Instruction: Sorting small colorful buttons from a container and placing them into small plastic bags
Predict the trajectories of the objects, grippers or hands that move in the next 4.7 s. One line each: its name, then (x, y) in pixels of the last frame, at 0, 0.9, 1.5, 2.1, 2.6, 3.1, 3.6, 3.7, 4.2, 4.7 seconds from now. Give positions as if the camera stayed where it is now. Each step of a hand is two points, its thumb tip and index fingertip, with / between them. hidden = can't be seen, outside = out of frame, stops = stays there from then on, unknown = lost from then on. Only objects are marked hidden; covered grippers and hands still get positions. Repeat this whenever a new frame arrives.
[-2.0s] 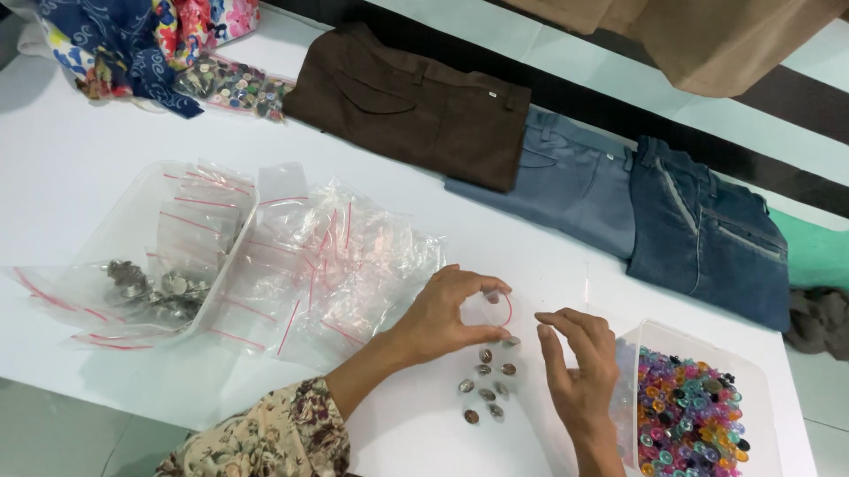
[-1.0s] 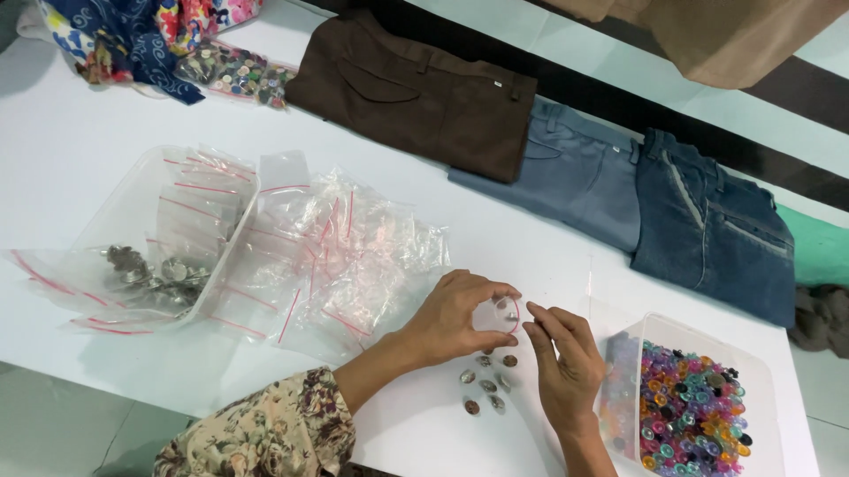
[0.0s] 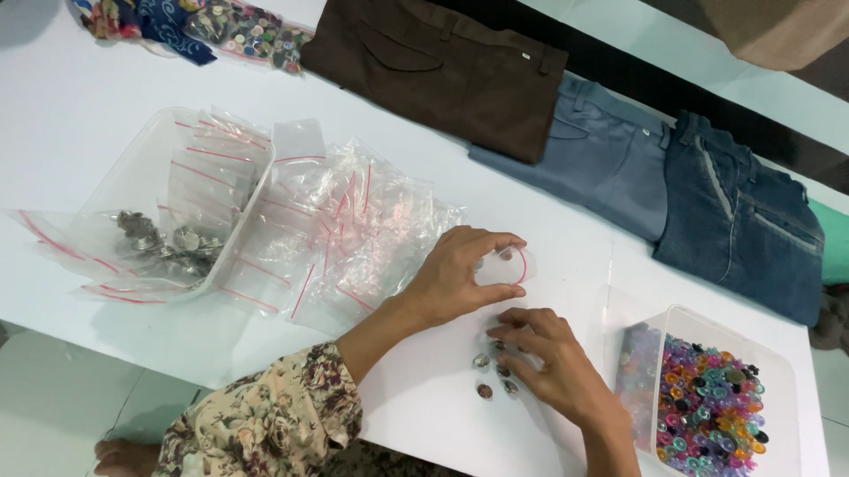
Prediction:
small clear zip bag with red seal: (500, 266) (517, 300) (513, 291) (510, 286) (516, 307) (518, 311) (502, 267) (496, 258) (506, 279) (518, 306)
left hand: (521, 295)/(522, 246) (533, 329)/(539, 282) (531, 321)/(535, 275) (525, 314)/(530, 269) (532, 336)/(541, 291) (533, 340)/(543, 293) (523, 298)/(528, 246) (517, 289)/(521, 238) (521, 308)/(529, 261) (532, 334)/(542, 287)
right hand: (503, 354)/(491, 332) (552, 316)/(554, 298) (551, 326)/(546, 312) (520, 354)/(509, 353) (550, 331)/(551, 321) (550, 329)/(549, 318) (533, 347)/(523, 332) (498, 383)/(485, 348) (489, 358)/(481, 347) (547, 333)/(552, 321)

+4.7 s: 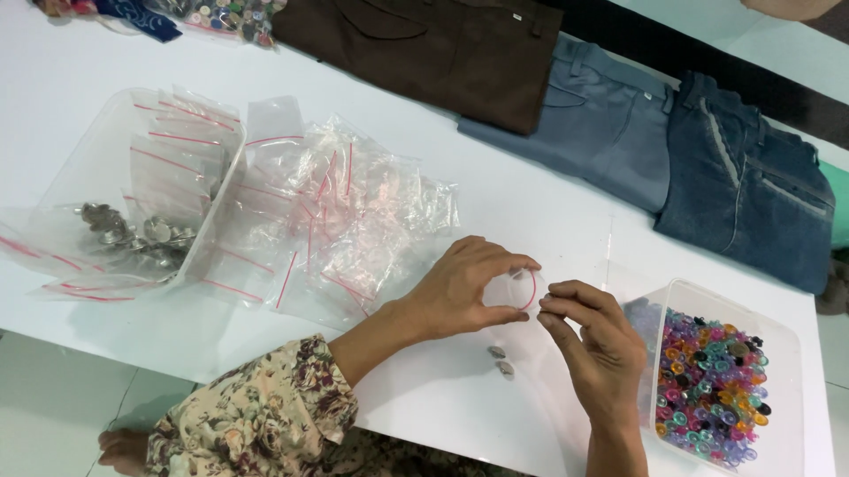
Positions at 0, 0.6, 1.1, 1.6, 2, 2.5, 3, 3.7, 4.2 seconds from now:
small clear zip bag with red seal: (512, 289) (512, 294) (512, 294) (492, 250) (498, 264) (513, 297) (514, 302) (507, 292) (553, 271)
silver metal button: (496, 351) (496, 351) (496, 351) (498, 352) (517, 335) (548, 309) hidden hidden hidden
left hand: (527, 318)/(536, 269) (529, 322)/(538, 274) (528, 322)/(538, 274) (513, 280)/(515, 227) (519, 295)/(522, 244) (531, 325)/(541, 278) (528, 335)/(545, 282) (515, 273)/(546, 282) (523, 308)/(525, 294)
right hand: (543, 317)/(547, 304) (542, 316)/(546, 298) (549, 316)/(556, 290) (500, 380)/(490, 353) (512, 343)/(499, 336) (547, 323)/(554, 300) (558, 316)/(564, 299) (508, 317)/(512, 315) (549, 298)/(547, 281)

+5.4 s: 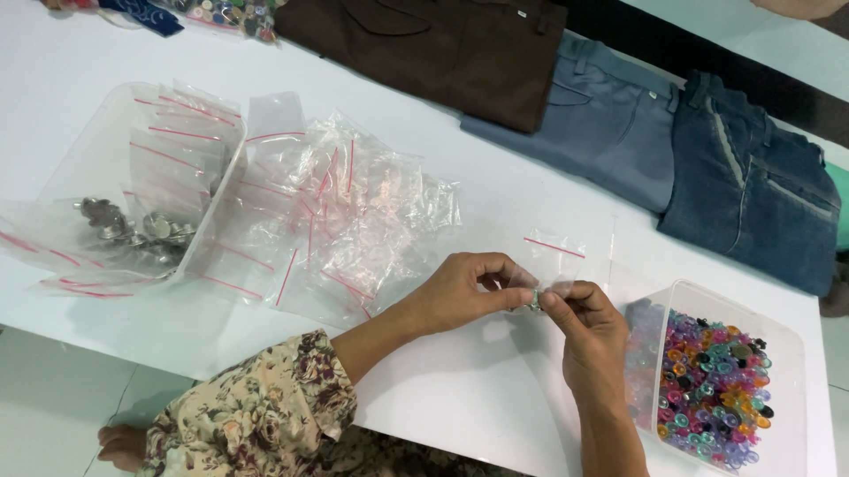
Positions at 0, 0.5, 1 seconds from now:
left hand: (531, 299)/(530, 290) (525, 311)/(523, 302) (529, 318)/(529, 301)

